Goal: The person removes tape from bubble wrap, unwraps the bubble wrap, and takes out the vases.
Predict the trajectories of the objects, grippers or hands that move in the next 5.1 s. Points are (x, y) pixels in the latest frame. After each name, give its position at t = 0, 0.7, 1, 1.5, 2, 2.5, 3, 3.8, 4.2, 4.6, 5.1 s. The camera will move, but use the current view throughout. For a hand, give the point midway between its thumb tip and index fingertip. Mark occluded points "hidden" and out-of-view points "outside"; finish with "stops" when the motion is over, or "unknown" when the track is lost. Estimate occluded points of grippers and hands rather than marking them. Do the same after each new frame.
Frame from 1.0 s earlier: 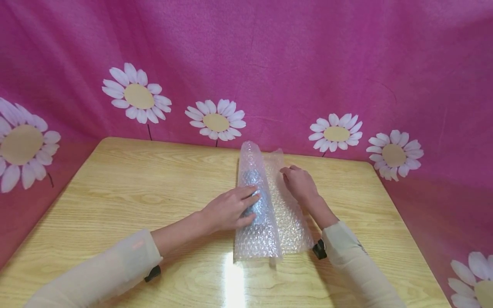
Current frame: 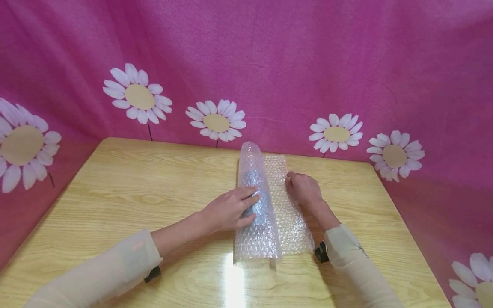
right hand: (289, 177) (291, 181) (290, 181) (288, 178) (282, 178) (271, 181) (267, 184) (264, 185) (261, 184) (257, 184) (258, 187)

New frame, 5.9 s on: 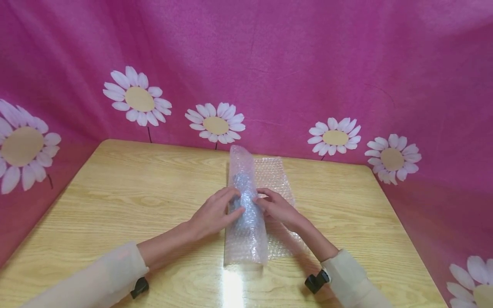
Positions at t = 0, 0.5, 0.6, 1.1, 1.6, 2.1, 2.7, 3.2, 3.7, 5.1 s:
clear bubble wrap sheet: (260, 212) (258, 212) (257, 212) (253, 212) (254, 212) (252, 213) (246, 212) stops
pale blue ceramic vase: (245, 204) (243, 204) (241, 204) (237, 204) (237, 205) (235, 205) (230, 205) stops
left hand: (247, 201) (244, 199) (242, 199) (237, 198) (238, 195) (235, 194) (224, 195) (222, 196) (221, 195) (237, 189)
right hand: (256, 194) (252, 193) (251, 192) (246, 192) (249, 193) (247, 193) (240, 194) (245, 197) (256, 208) (260, 223)

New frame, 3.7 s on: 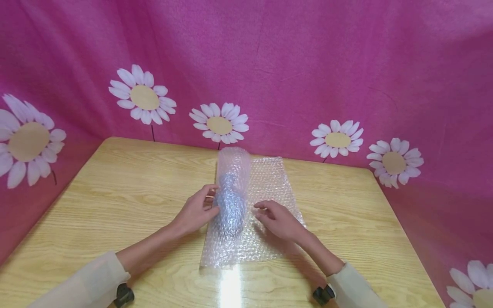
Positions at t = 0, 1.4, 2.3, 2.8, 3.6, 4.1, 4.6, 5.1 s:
clear bubble wrap sheet: (249, 210) (248, 209) (250, 209) (249, 209) (247, 209) (244, 208) (240, 208) (237, 207)
left hand: (223, 195) (240, 189) (243, 192) (236, 186) (217, 180) (206, 180) (198, 183) (194, 183)
right hand: (258, 209) (262, 223) unknown

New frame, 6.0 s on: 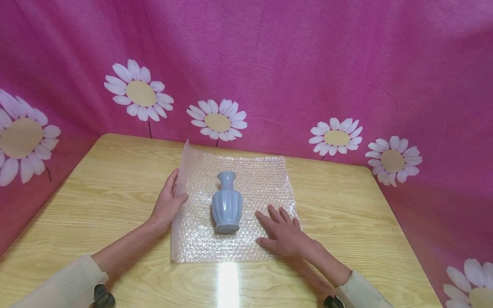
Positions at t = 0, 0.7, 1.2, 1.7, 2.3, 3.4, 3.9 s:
left hand: (186, 180) (192, 182) (203, 185) (212, 187) (217, 188) (232, 189) (236, 192)

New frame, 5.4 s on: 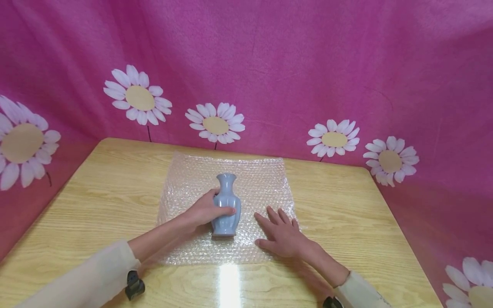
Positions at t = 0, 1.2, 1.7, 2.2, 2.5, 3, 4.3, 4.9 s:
pale blue ceramic vase: (226, 207) (227, 213) (228, 213) (224, 210) (219, 205) (210, 193) (185, 172) (177, 167)
left hand: (233, 198) (234, 205) (235, 207) (231, 204) (226, 198) (217, 187) (192, 167) (183, 163)

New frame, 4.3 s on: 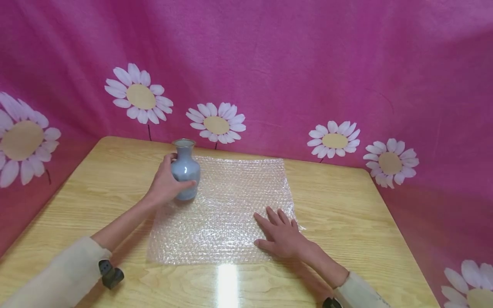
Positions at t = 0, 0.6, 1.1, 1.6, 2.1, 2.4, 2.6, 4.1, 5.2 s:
pale blue ceramic vase: (186, 171) (177, 167) (170, 163) (163, 161) (156, 158) (151, 156) (149, 153) (138, 154) (137, 155)
left hand: (192, 166) (184, 163) (177, 159) (171, 158) (164, 155) (159, 153) (156, 151) (146, 152) (145, 153)

